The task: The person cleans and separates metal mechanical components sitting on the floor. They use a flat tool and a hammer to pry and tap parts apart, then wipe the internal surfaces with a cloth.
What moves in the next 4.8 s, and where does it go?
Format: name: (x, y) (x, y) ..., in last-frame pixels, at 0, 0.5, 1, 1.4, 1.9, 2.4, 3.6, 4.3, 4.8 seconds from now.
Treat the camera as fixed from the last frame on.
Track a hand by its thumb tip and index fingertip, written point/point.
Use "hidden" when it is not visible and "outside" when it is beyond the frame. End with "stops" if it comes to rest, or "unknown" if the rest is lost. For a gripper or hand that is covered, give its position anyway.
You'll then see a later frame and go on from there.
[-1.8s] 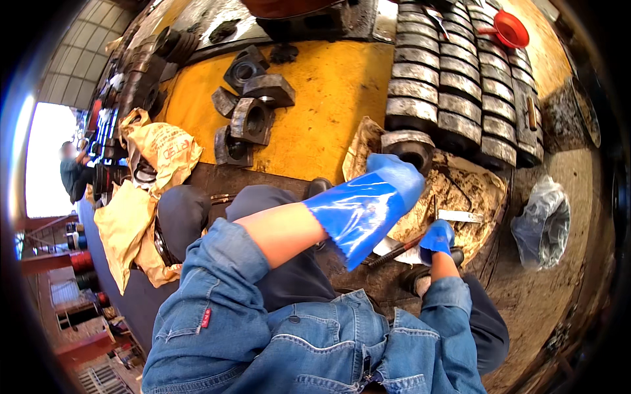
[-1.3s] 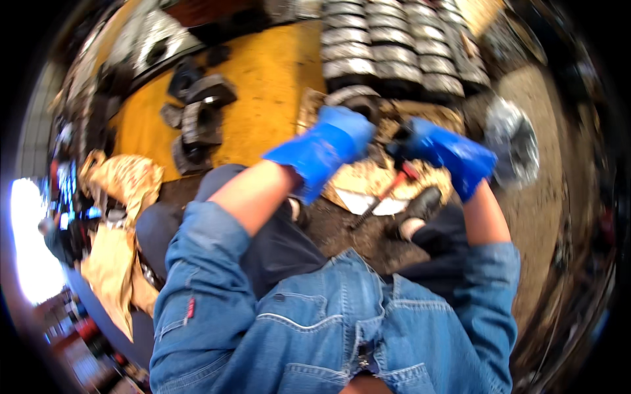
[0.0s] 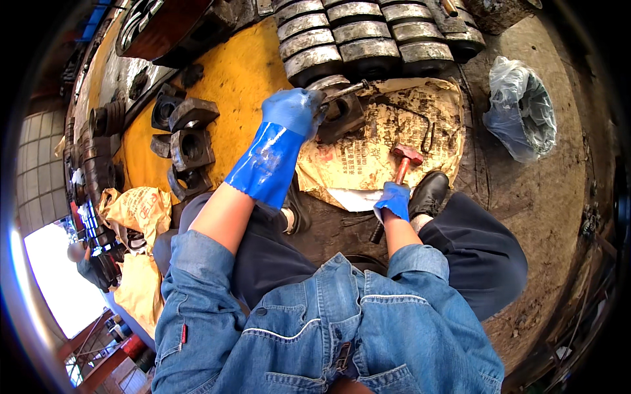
red-handled hammer: (400, 175) (385, 142) (357, 153) (361, 157) (368, 153) (394, 144) (389, 177) stops
metal bearing housing: (338, 108) (338, 108) (338, 108) (338, 108) (338, 108) (338, 108) (304, 103) (331, 103) (337, 100)
steel punch rod: (343, 92) (351, 89) (343, 96) (345, 100) (348, 98) (347, 105) hidden (400, 78) (426, 67)
left hand: (321, 109)/(312, 103) (322, 112)/(317, 104) (324, 114)/(328, 106) (330, 110)/(332, 102) (323, 116)/(322, 110) (320, 123)/(320, 116) (340, 128)/(336, 125) (310, 118)/(299, 107) (318, 109)/(313, 100)
right hand: (385, 189)/(387, 193) (378, 142)/(373, 148) (365, 155)/(362, 163) (358, 158)/(358, 163) (359, 155)/(349, 166) (384, 146)/(372, 153) (388, 117)/(391, 99) (389, 85)/(391, 78) (415, 77)/(416, 71)

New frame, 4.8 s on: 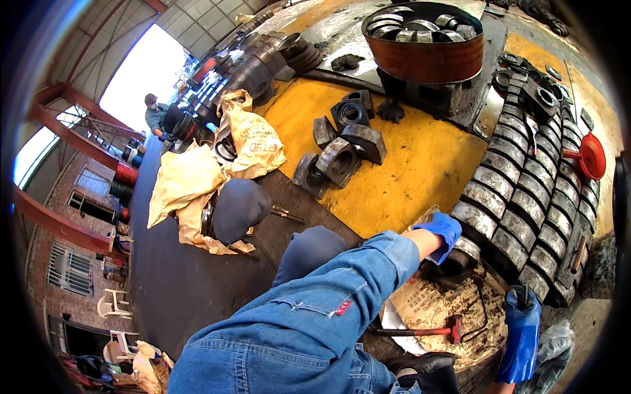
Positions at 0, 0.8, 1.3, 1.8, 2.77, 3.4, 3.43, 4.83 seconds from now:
metal bearing housing: (459, 256) (445, 281) stops
flat metal scraper: hidden (490, 283) (483, 265) (477, 262) (476, 306) (465, 281) (463, 280) (444, 307)
steel punch rod: (524, 295) (518, 301) (504, 283) (496, 283) (507, 358) (499, 330) (499, 330) (430, 376)
greasy black metal ring: hidden (455, 247) (439, 251) (438, 245) (476, 229) (470, 215) (469, 214) (427, 258)
left hand: (443, 247)/(447, 237) (416, 279)/(427, 259) (448, 250)/(447, 251) (444, 244)/(445, 246) (461, 228)/(468, 224) (455, 216)/(461, 213) (455, 216)/(460, 212) (426, 245)/(429, 246)
right hand: (512, 296)/(516, 291) (510, 299)/(501, 297) (496, 281)/(490, 285) (486, 283)/(483, 288) (497, 337)/(489, 327) (468, 320)/(463, 319) (467, 320)/(463, 319) (451, 361)/(452, 340)

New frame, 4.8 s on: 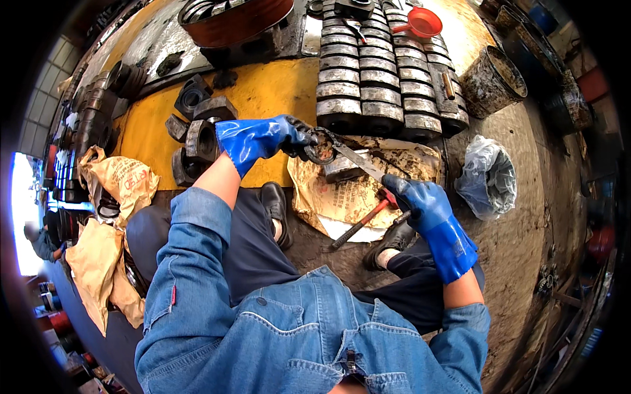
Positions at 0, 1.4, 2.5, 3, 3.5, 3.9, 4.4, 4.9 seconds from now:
flat metal scraper: (361, 163) (350, 134) (377, 114) (384, 124) (349, 132) (381, 122) (483, 180) (483, 222)
steel punch rod: (403, 217) (370, 198) (423, 142) (435, 145) (368, 147) (386, 161) (467, 211) (473, 244)
greasy black metal ring: (319, 146) (336, 114) (338, 110) (337, 98) (334, 90) (342, 98) (342, 121) (342, 120)
left hand: (312, 138)/(315, 139) (334, 117)/(335, 116) (328, 116)/(330, 109) (325, 106)/(329, 98) (323, 99)/(326, 92) (332, 107)/(335, 99) (334, 124)/(335, 122) (332, 125)/(334, 118)
right hand: (406, 196)/(389, 177) (379, 181)/(368, 158) (388, 141)/(385, 139) (400, 139)/(396, 137) (360, 156)/(359, 151) (395, 163)/(392, 137) (494, 198)/(485, 192) (484, 241)/(481, 233)

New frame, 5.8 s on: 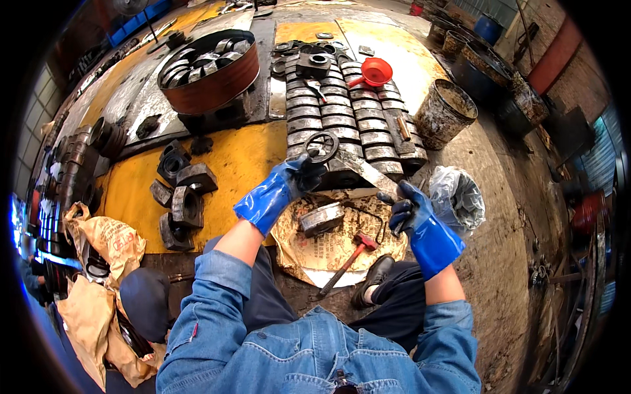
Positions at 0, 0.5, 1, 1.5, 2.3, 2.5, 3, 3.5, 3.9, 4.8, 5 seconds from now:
flat metal scraper: (372, 174) (359, 168) (354, 169) (322, 192) (322, 199) (329, 196) (343, 194) (341, 184) (344, 186) (337, 183) (334, 181)
steel punch rod: (388, 200) (382, 223) (380, 220) (365, 241) (366, 225) (375, 211) (390, 196) (390, 194) (390, 195) (347, 233) (342, 231)
greasy black metal ring: (320, 147) (326, 150) (322, 152) (301, 185) (291, 206) (294, 202) (298, 190) (299, 172) (300, 162) (305, 140) (303, 137)
left hand: (301, 153)/(311, 152) (302, 157)/(308, 157) (314, 168)/(317, 161) (297, 183)/(298, 179) (293, 197)/(294, 194) (296, 190)/(296, 191) (297, 179)/(298, 178) (296, 163)/(295, 161) (297, 154)/(298, 154) (303, 140)/(304, 131) (300, 141)/(302, 130)
right hand: (404, 183)/(394, 186) (394, 173)/(372, 177) (388, 175)/(371, 179) (356, 221)/(350, 205) (354, 220)/(346, 208) (357, 211)/(355, 208) (369, 199)/(370, 209) (366, 196)/(363, 203) (365, 194)/(358, 200) (358, 189)/(341, 192) (357, 190)/(334, 195)

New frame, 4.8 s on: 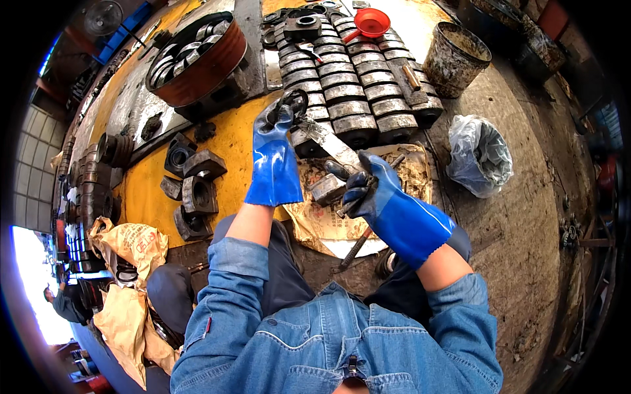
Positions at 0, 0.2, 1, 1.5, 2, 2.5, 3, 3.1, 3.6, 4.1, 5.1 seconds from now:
flat metal scraper: (334, 148) (330, 147) (479, 154) (445, 141) (376, 121) (356, 135) (352, 157) (348, 162) (340, 156) (336, 157) (353, 157)
steel punch rod: (353, 203) (347, 202) hidden hidden (420, 183) (384, 189) (411, 163) (403, 168) (385, 205) (377, 207) (415, 158)
greasy black metal ring: (293, 106) (290, 104) (291, 115) (304, 124) (295, 116) (308, 117) (315, 140) (311, 149) (315, 157) (310, 159) (301, 143)
left hand: (290, 107)/(291, 97) (287, 109)/(288, 97) (283, 116)/(289, 107) (292, 121)/(295, 116) (292, 115)/(296, 105) (304, 126)/(308, 115) (315, 136)/(316, 139) (315, 143)/(316, 147) (306, 148)/(315, 147) (305, 152)/(313, 151) (296, 132)/(300, 131)
right hand: (360, 152)/(341, 158) (358, 153)/(332, 162) (483, 166)/(481, 173) (451, 186)/(454, 184) (413, 131)/(401, 138) (388, 142)/(378, 143) (383, 161)/(373, 169) (375, 166)/(369, 178) (370, 187)/(366, 171) (367, 187)/(362, 173) (386, 159)/(377, 165)

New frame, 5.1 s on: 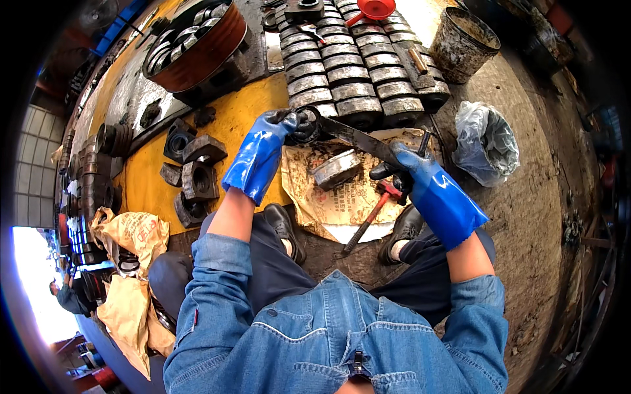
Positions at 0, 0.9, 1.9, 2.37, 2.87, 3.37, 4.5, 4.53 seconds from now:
flat metal scraper: (359, 140) (345, 135) (353, 122) (475, 135) (437, 136) (379, 141) (445, 70) (438, 76)
steel punch rod: (424, 144) (376, 195) (387, 191) (406, 181) (426, 171) (445, 160) (494, 102) (491, 112)
greasy black metal ring: (304, 125) (294, 98) (316, 120) (316, 126) (305, 129) (316, 115) (300, 109) (299, 110)
left hand: (299, 114)/(303, 113) (287, 98)/(292, 92) (305, 111)/(312, 106) (316, 125)/(316, 119) (304, 127)/(300, 121) (307, 111)/(308, 105) (319, 106)/(316, 103) (317, 107)/(314, 105)
right hand: (393, 143)/(384, 149) (379, 138)/(357, 150) (398, 136)/(379, 139) (473, 142)/(464, 148) (457, 174)/(461, 173) (416, 159)/(403, 150) (475, 85)/(466, 90) (470, 97)/(460, 101)

